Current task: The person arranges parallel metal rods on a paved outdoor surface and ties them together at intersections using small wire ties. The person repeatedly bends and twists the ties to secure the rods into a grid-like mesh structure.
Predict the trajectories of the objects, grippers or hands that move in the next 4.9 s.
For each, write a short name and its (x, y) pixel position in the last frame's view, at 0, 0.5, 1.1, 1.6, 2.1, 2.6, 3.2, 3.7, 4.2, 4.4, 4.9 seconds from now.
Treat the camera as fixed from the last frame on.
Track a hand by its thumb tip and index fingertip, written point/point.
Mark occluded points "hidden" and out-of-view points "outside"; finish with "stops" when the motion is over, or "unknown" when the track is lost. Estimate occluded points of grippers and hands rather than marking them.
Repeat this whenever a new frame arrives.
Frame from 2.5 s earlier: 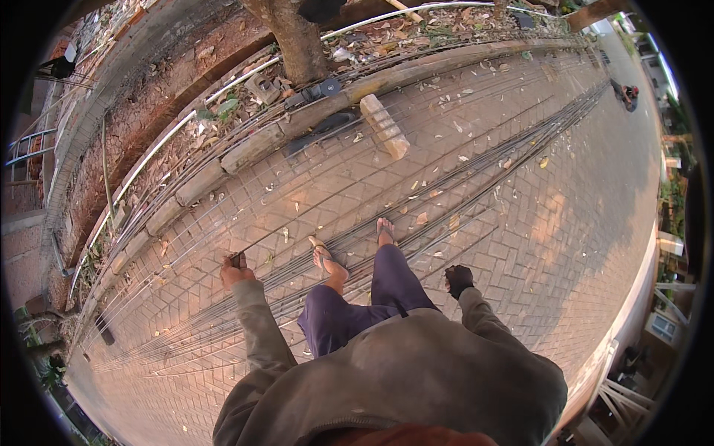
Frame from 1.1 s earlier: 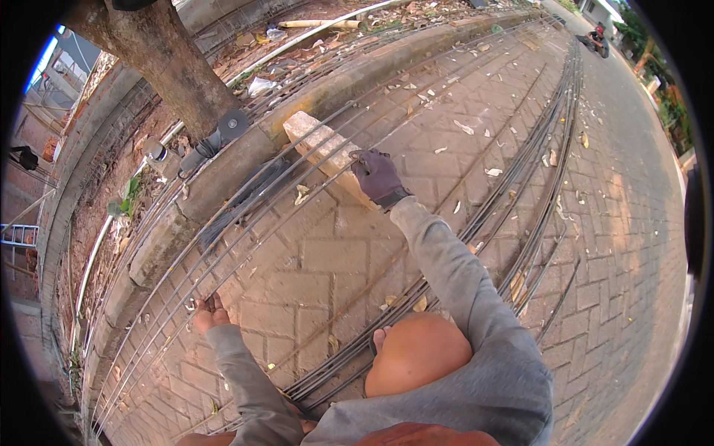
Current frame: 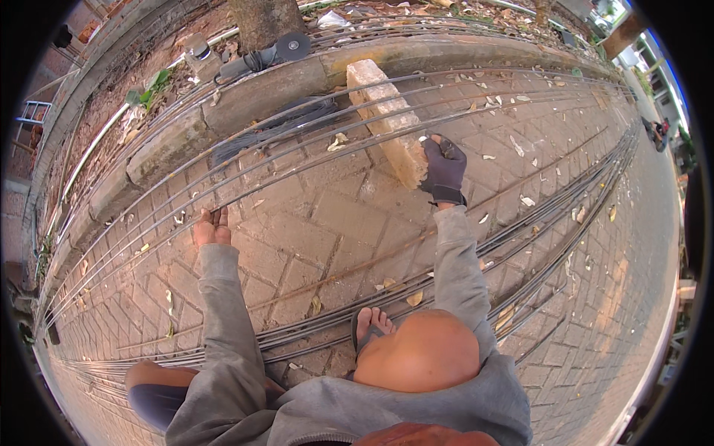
small white chalk piece: (423, 139) (437, 144) (457, 126) (452, 120) (420, 142) (382, 139) (348, 175) (305, 173) (274, 238) (230, 200) hidden
left hand: (201, 210)/(207, 207) (202, 209)/(207, 207) (199, 210)/(204, 208) (198, 212)/(204, 210) (202, 211)/(207, 209) (205, 210)/(211, 208) (208, 210)/(213, 208) (213, 209)/(215, 211) (216, 206)/(218, 211) (216, 205)/(219, 211) (222, 203)/(225, 209)
right hand: (427, 141)/(427, 135) (442, 149)/(442, 146) (460, 130)/(459, 129) (453, 127)/(453, 128) (427, 151)/(427, 145) (386, 145)/(389, 143) (352, 181)/(353, 174) (305, 181)/(308, 171) (278, 239)/(277, 229) (239, 203)/(235, 195) (236, 191)/(239, 187)

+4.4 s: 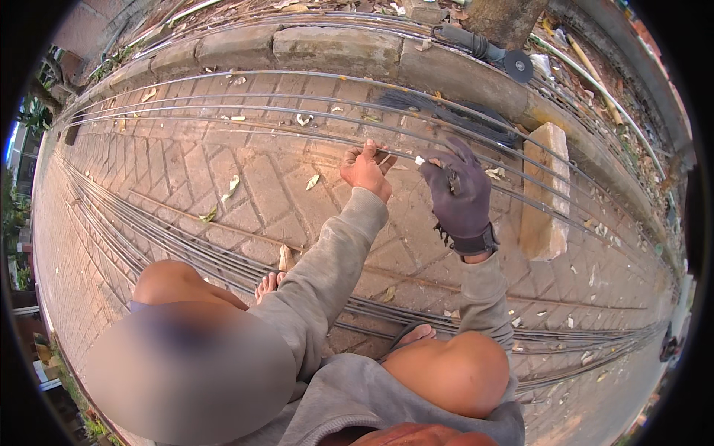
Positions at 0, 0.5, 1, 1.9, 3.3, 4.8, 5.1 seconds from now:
short thin metal rod: (388, 152) (389, 152) (391, 152) (391, 165) hidden (382, 163) (361, 174)
small white chalk piece: (419, 161) hidden hidden (316, 133) (251, 122) (311, 89) (321, 123)
left hand: (370, 142)/(367, 148) (378, 144)/(375, 151) (377, 144)/(376, 152) (395, 154)/(390, 156) (413, 157)/(413, 162) (374, 150)/(374, 156) (359, 168)/(357, 173)
right hand: (426, 171)/(429, 162) (401, 145)/(405, 144) (401, 137)/(406, 133) (320, 128)/(320, 126) (256, 117)/(253, 119) (313, 91)/(315, 87) (324, 119)/(326, 115)

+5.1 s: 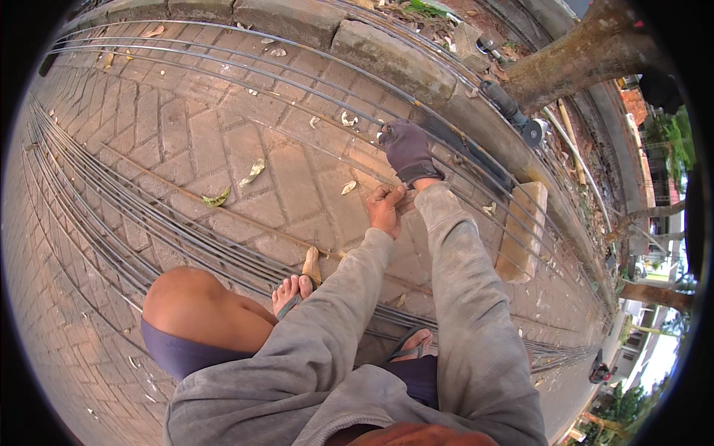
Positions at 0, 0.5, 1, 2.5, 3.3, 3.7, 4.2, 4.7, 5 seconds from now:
short thin metal rod: (402, 192) (417, 213) (423, 219) (410, 225) (406, 228) (393, 235) hidden hidden hidden
small white chalk piece: (380, 135) (417, 160) (449, 185) (491, 211) hidden hidden hidden hidden hidden
left hand: (401, 187)/(398, 190) (409, 198)/(408, 197) (419, 210)/(414, 213) (396, 209)/(394, 213) (397, 215)/(395, 220) (377, 220)/(375, 225) unknown
right hand: (386, 133)/(387, 129) (358, 190)/(354, 187) (452, 189)/(454, 190) (491, 216)/(490, 217) (454, 218)/(452, 224) (466, 247)/(466, 253) (576, 365)/(573, 368) (556, 420)/(563, 407) outside/(431, 443)

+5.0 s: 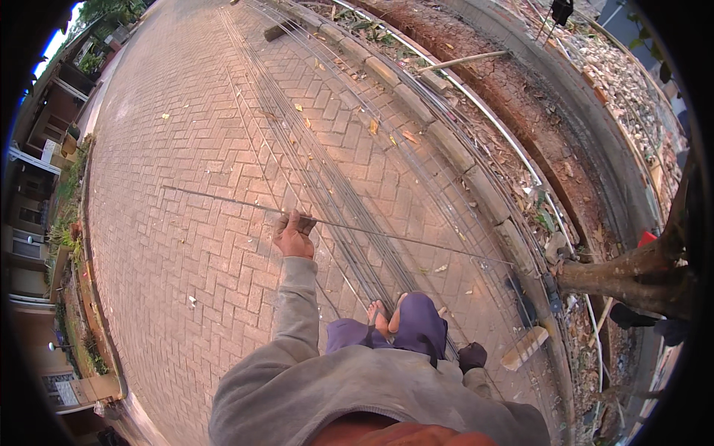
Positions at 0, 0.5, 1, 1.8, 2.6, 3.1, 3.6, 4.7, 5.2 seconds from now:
short thin metal rod: (315, 220) (316, 144) (343, 95) (371, 151) (392, 152) stops
small white chalk piece: hidden hidden hidden (435, 233) hidden hidden hidden (454, 243) (461, 239)
left hand: (293, 212)/(293, 215) (302, 135)/(301, 137) (337, 86)/(335, 89) (369, 135)/(369, 137) (385, 140)/(386, 142) stops
right hand: (466, 347)/(469, 349) (454, 295)/(458, 295) (454, 243)/(455, 244) (436, 233)/(437, 236) (452, 229)/(448, 231) (455, 232)/(451, 234) (454, 230)/(451, 232) (454, 244)/(453, 245) (460, 239)/(462, 242)

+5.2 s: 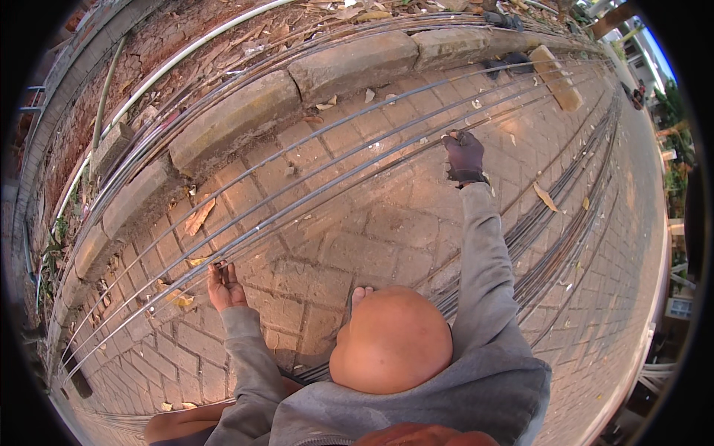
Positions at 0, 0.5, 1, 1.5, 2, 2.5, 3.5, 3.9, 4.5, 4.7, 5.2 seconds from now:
small white chalk piece: (444, 136) (439, 156) (432, 177) (429, 177) (392, 174) (381, 173) (303, 215) (299, 207) (244, 256) (234, 252) (205, 265)
left hand: (207, 267)/(213, 265) (208, 266)/(214, 265) (209, 265)/(214, 264) (209, 264)/(214, 261) (212, 263)/(217, 262) (212, 262)/(217, 261) (218, 259)/(221, 260) (219, 258)/(222, 259) (220, 255)/(223, 258) (222, 253)/(224, 258) (227, 252)/(232, 258)
right hand: (445, 138)/(449, 134) (451, 136)/(456, 133) (434, 179)/(435, 177) (429, 181)/(433, 176) (396, 176)/(398, 172) (385, 176)/(385, 175) (309, 218)/(311, 211) (302, 209)/(306, 206) (252, 257)/(250, 251) (239, 254)/(239, 248) (244, 249)/(244, 244)

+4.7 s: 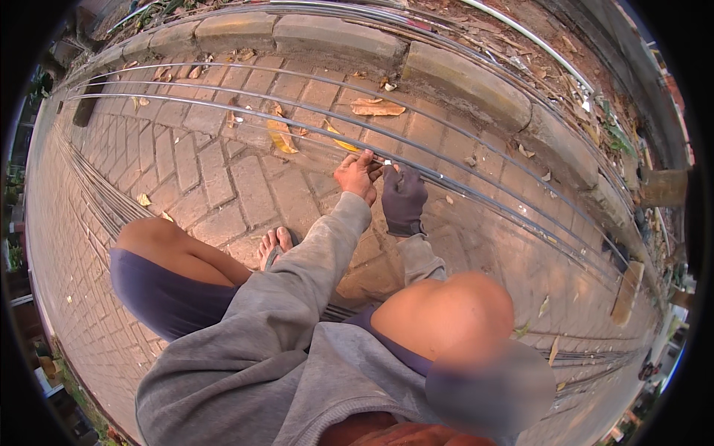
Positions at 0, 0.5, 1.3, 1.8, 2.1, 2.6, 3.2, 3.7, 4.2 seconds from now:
short thin metal rod: (377, 159) (379, 166) (388, 164) (326, 142) (324, 141) (348, 140) (261, 106) (266, 114) (343, 137)
small white chalk piece: (387, 163) (357, 146) (303, 118) hidden hidden hidden (251, 108) (244, 131) (277, 85)
left hand: (370, 151)/(366, 156) (374, 155)/(371, 163) (382, 157)/(384, 164) (377, 156)/(381, 161) (370, 158)/(375, 161) (329, 180)/(334, 182) (294, 238)/(290, 237) (293, 236)/(294, 240) (352, 180)/(355, 183)
right hand: (390, 169)/(394, 165) (390, 169)/(394, 166) (307, 121)/(312, 116) (319, 136)/(323, 130) (320, 138)/(325, 134) (267, 126)/(269, 120) (250, 113)/(257, 109) (247, 131)/(251, 129) (282, 84)/(286, 83)

